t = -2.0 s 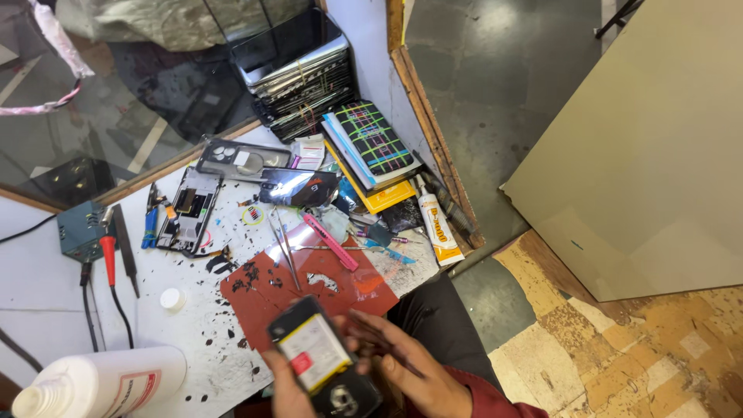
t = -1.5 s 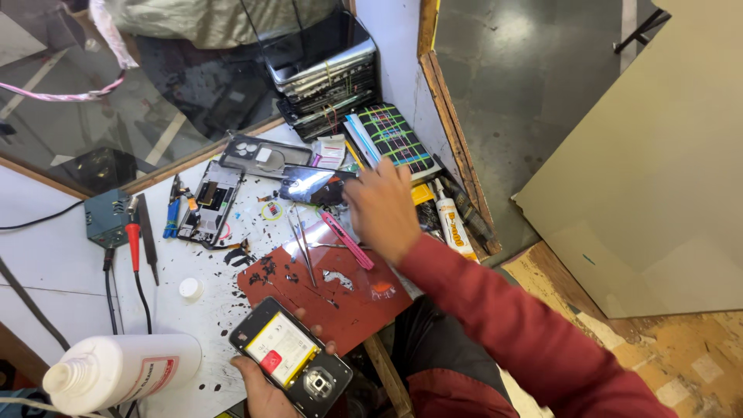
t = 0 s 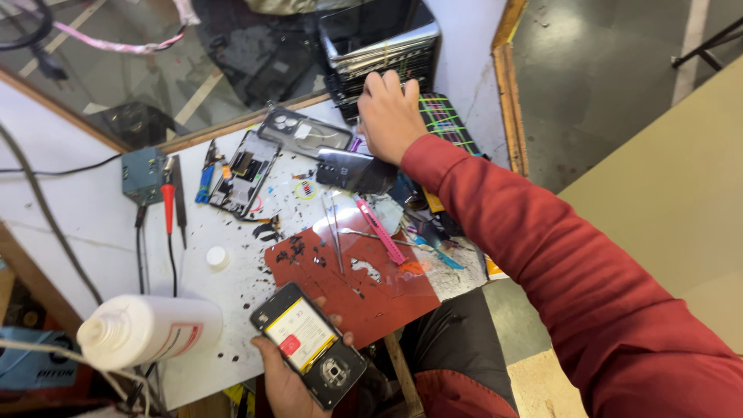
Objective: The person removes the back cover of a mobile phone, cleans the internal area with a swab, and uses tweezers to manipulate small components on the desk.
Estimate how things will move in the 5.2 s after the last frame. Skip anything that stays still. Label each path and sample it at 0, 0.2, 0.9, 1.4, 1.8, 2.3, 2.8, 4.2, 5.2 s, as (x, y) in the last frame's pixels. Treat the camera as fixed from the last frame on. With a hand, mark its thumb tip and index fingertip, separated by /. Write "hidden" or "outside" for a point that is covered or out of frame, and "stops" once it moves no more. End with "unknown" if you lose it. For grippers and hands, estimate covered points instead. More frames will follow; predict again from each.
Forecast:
black phone with exposed battery: (308, 345) (321, 340) (379, 345) (408, 359) (423, 361) (424, 358) (418, 360) (418, 358) (441, 362)
green and white toothbrush: hidden (374, 63) (449, 277) (449, 282) (461, 284) (477, 304) (511, 272) (518, 271) (508, 288)
left hand: (251, 342)/(293, 300) (264, 330)/(314, 294) (338, 320)/(392, 301) (395, 350)/(411, 304) (407, 344)/(423, 302) (367, 314)/(434, 298) (355, 335)/(427, 307) (382, 324)/(413, 290) (445, 349)/(440, 302)
right hand: (364, 130)/(369, 117) (352, 83)/(359, 71) (435, 290)/(420, 267) (416, 302)/(402, 274) (425, 306)/(408, 278) (437, 368)/(442, 346) (472, 258)/(473, 239) (490, 291)/(484, 270) (456, 307)/(444, 279)

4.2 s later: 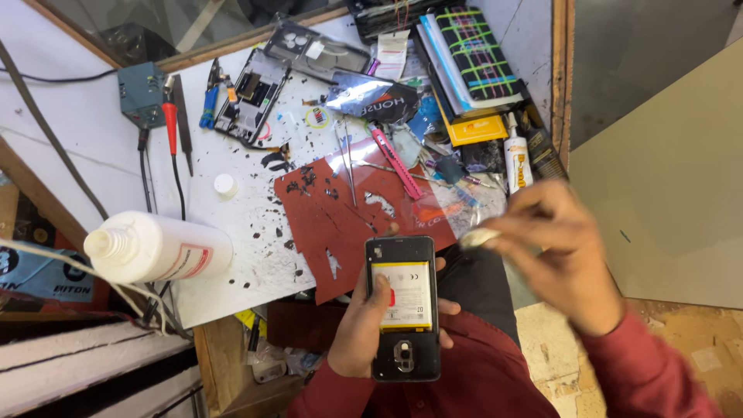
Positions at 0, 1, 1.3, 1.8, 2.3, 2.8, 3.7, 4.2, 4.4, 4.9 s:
black phone with exposed battery: (403, 308) (427, 313) (427, 318) (396, 298) (396, 289) (341, 259) (335, 251) (354, 252) (347, 260) (426, 297)
green and white toothbrush: (522, 228) (509, 245) (513, 246) (502, 266) (495, 278) (488, 294) (441, 326) (441, 305) (450, 318) (476, 281)
left hand: (368, 271)/(405, 238) (433, 301)/(432, 254) (429, 309)/(429, 256) (371, 270)/(389, 237) (378, 268)/(380, 222) (310, 248)/(298, 208) (297, 244)/(276, 205) (288, 280)/(300, 207) (285, 284)/(292, 213) (365, 274)/(419, 262)
right hand: (488, 246)/(485, 223) (450, 261)/(440, 230) (452, 262)/(442, 233) (458, 307)/(477, 284) (429, 290)/(450, 283) (447, 288)/(454, 288) (380, 345)/(394, 335) (392, 305)/(401, 298) (396, 319)/(402, 307) (407, 295)/(412, 282)

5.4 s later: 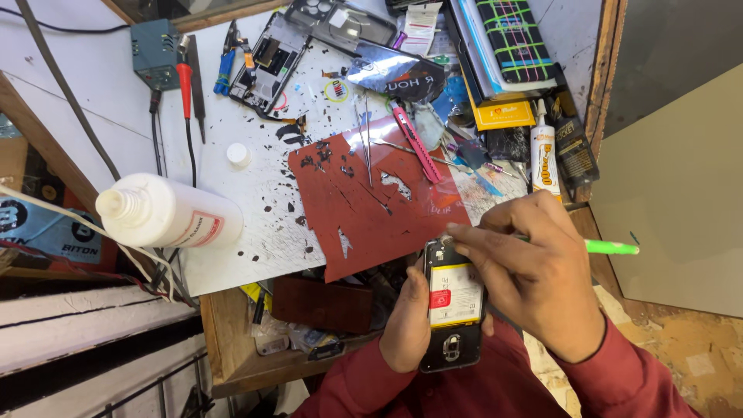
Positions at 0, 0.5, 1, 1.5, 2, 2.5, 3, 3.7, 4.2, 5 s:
black phone with exposed battery: (453, 303) (448, 301) (453, 307) (417, 305) (298, 290) (351, 288) (320, 289) (330, 279) (361, 276) (365, 269)
green and white toothbrush: (542, 243) (565, 245) (543, 246) (543, 239) (460, 235) (455, 194) (420, 140) stops
metal tweezers: (365, 142) (365, 142) (365, 142) (365, 142) (365, 142) (365, 142) (406, 170) (467, 211) (451, 200) (431, 176)
left hand: (406, 270)/(470, 272) (392, 254)/(460, 241) (409, 269)/(469, 241) (372, 278)/(424, 248) (228, 274)/(283, 227) (290, 265)/(351, 231) (256, 274)/(293, 226) (268, 265)/(302, 218) (312, 230)/(366, 212) (331, 221)/(388, 225)
right hand: (464, 244)/(453, 223) (499, 247)/(496, 226) (477, 259)/(469, 241) (475, 231)/(474, 218) (432, 241)/(422, 221) (405, 194)/(392, 172) (347, 192)/(336, 189) (416, 222)/(421, 217) (390, 224)/(392, 206) (372, 201)/(374, 192)

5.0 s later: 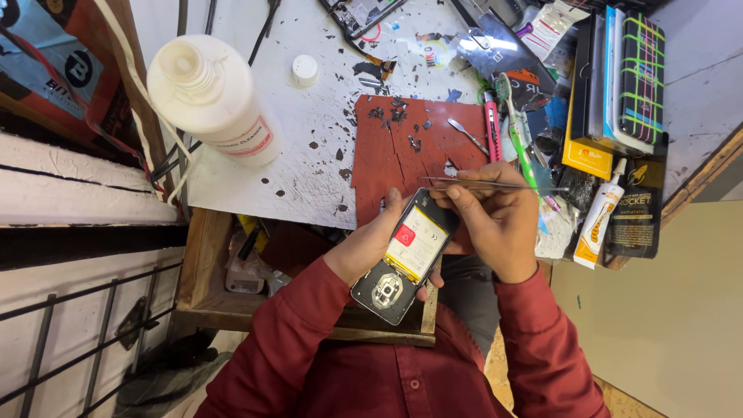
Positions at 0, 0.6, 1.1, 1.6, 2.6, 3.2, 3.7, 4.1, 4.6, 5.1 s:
metal tweezers: (493, 183) (492, 192) (502, 215) (480, 219) (487, 210) (478, 184) (501, 217) (491, 206) (488, 220) (494, 233)
left hand: (392, 189)/(448, 219) (392, 189)/(446, 235) (401, 190)/(458, 201) (414, 196)/(452, 230) (406, 194)/(447, 225) (406, 193)/(447, 230) (409, 193)/(449, 241) (410, 195)/(449, 228) stops
right hand: (455, 190)/(460, 181) (443, 193)/(456, 186) (461, 199)/(473, 197) (460, 209)/(470, 207) (452, 200)/(465, 201) (445, 193)/(457, 188) (465, 207)/(479, 207) (452, 199)/(467, 196) (457, 205)/(471, 212) (464, 215)/(475, 222)

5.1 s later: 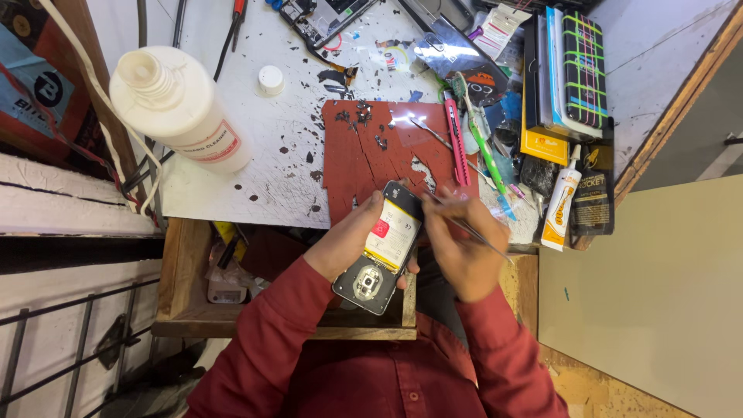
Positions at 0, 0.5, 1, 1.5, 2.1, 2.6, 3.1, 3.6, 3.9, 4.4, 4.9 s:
metal tweezers: (464, 225) (470, 220) (451, 190) (452, 201) (454, 195) (459, 190) (463, 195) (501, 217) stops
left hand: (377, 189)/(418, 216) (379, 191)/(415, 219) (389, 202)/(414, 203) (400, 214)/(417, 197) (396, 213)/(415, 194) (398, 214)/(416, 199) (399, 215)/(417, 202) (397, 213)/(413, 193) (398, 212)/(414, 197) (397, 207)/(408, 179) (403, 210)/(416, 189)
right hand: (429, 206)/(439, 211) (426, 198)/(439, 205) (405, 190)/(419, 196) (399, 195)/(410, 200) (404, 188)/(420, 193) (407, 189)/(423, 193) (414, 188)/(429, 193) (453, 210)/(469, 219) (447, 207)/(463, 215) (454, 209)/(469, 216) (450, 205)/(466, 211)

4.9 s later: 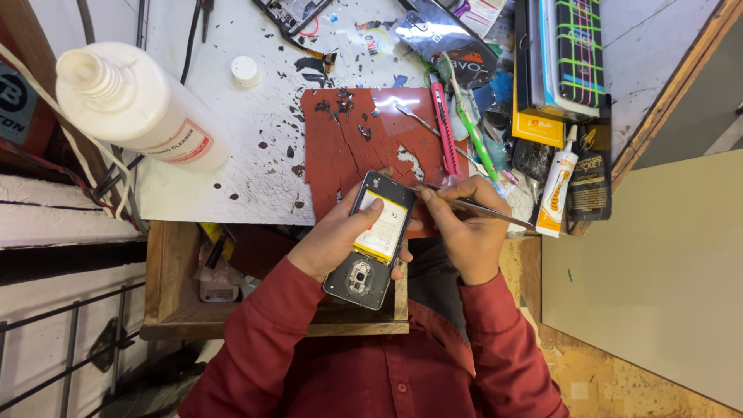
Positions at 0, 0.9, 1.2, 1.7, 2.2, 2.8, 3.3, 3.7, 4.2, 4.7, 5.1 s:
black phone with exposed battery: (370, 239) (372, 240) (371, 238) (369, 240) (371, 240) (372, 240) (372, 241) (376, 244) (387, 251) (383, 243) (383, 244)
metal tweezers: (477, 208) (481, 208) (484, 207) (475, 222) (471, 223) (469, 226) (477, 234) (497, 238) (480, 246) (447, 245) (447, 243)
left hand: (379, 202)/(394, 178) (379, 202)/(392, 176) (378, 200)/(393, 176) (376, 200)/(392, 175) (378, 202)/(393, 176) (378, 204)/(391, 176) (377, 201)/(391, 178) (382, 207)/(392, 178) (386, 216)/(390, 176) (383, 210)/(382, 171) (380, 210)/(381, 173)
right hand: (428, 195)/(445, 200) (435, 196)/(450, 202) (438, 194)/(452, 198) (437, 208)/(444, 200) (432, 207)/(439, 201) (429, 207)/(436, 202) (437, 210)/(439, 212) (459, 221)/(468, 207) (445, 223)/(454, 222) (419, 219)/(427, 218) (420, 214)/(433, 213)

